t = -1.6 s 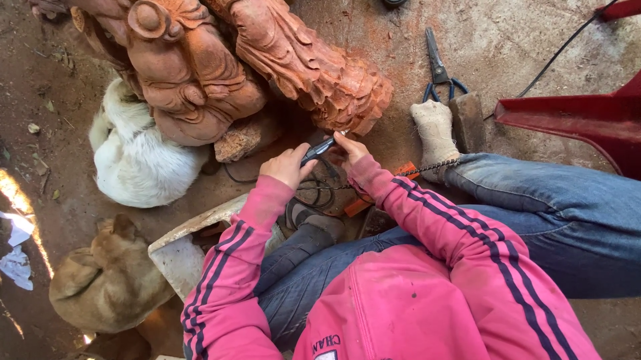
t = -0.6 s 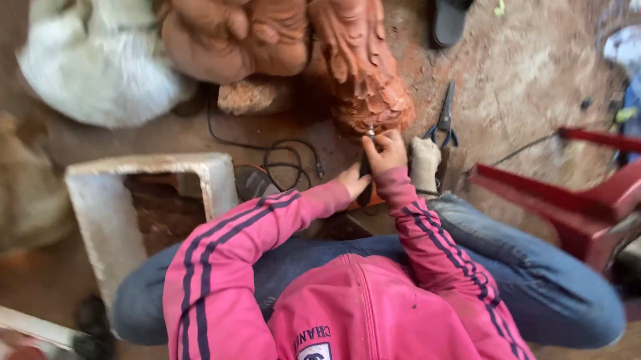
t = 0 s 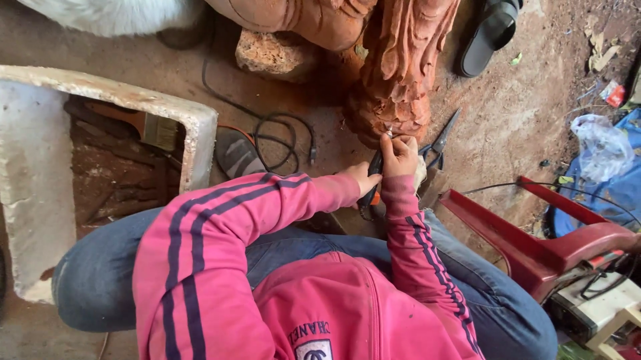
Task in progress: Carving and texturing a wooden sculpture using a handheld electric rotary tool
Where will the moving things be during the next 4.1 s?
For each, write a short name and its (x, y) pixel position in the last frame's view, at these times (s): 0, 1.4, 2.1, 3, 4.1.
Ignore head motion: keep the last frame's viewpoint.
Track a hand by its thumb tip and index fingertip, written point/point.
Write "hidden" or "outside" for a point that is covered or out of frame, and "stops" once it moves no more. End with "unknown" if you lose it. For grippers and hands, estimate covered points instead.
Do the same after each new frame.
black handheld electric rotary tool: (375, 170) (395, 169) (369, 163) (358, 150) (355, 146)
left hand: (382, 179)/(372, 181) (403, 176)/(390, 176) (382, 174)/(365, 174) (368, 160)/(380, 141) (360, 156)/(374, 138)
right hand: (384, 137)/(384, 152) (406, 133)/(402, 146) (389, 134)/(380, 145) (376, 134)/(365, 141) (372, 131)/(364, 139)

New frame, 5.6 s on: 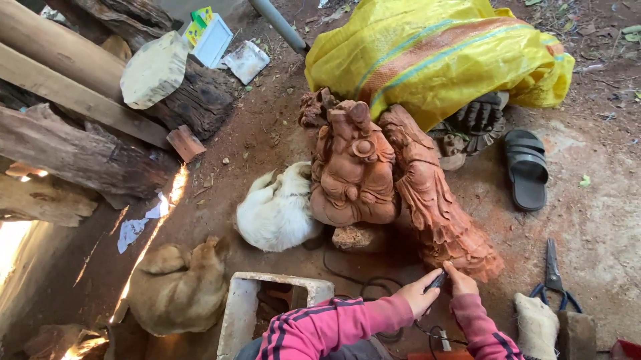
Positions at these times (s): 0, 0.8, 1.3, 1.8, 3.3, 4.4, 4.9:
black handheld electric rotary tool: (435, 284) (454, 289) (459, 297) (468, 284) (400, 248) (401, 246) (442, 254)
left hand: (434, 291)/(440, 271) (451, 299)/(456, 277) (457, 305)/(460, 282) (474, 302)/(462, 268) (404, 255)/(401, 239) (408, 248)/(401, 230) (468, 263)/(437, 228)
right hand: (448, 264)/(444, 272) (468, 271)/(460, 275) (469, 272)/(468, 279) (465, 261)/(465, 264) (397, 235)/(395, 250) (396, 225)/(396, 241) (424, 228)/(436, 242)

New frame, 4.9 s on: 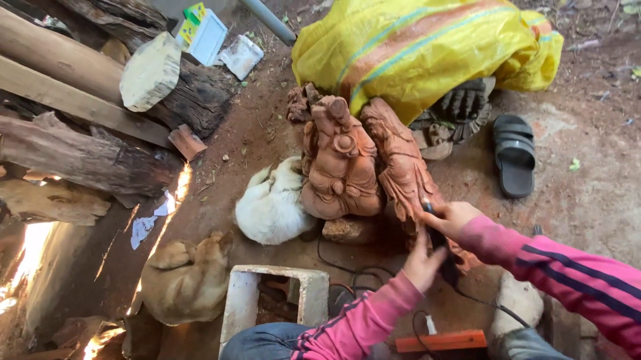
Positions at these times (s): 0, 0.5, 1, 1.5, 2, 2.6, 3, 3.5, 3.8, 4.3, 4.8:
black handheld electric rotary tool: (438, 240) (453, 244) (466, 247) (457, 249) (453, 245) (454, 238) (458, 242) (486, 273) (481, 264) (473, 252) (471, 254)
left hand: (461, 250)/(432, 214) (461, 254)/(443, 225) (481, 258)/(448, 231) (470, 253)/(436, 231) (468, 250)/(436, 229) (470, 240)/(439, 217) (471, 244)/(439, 224) (498, 286)/(463, 262) (495, 270)/(478, 257) (500, 260)/(491, 251) (496, 266)/(491, 258)
right hand: (418, 215)/(434, 228) (434, 221)/(441, 229) (444, 226)/(459, 232) (434, 225)/(447, 230) (433, 222)/(448, 230) (435, 212)/(447, 220) (437, 216)/(450, 225) (460, 241)/(472, 247) (451, 233)/(462, 237) stops

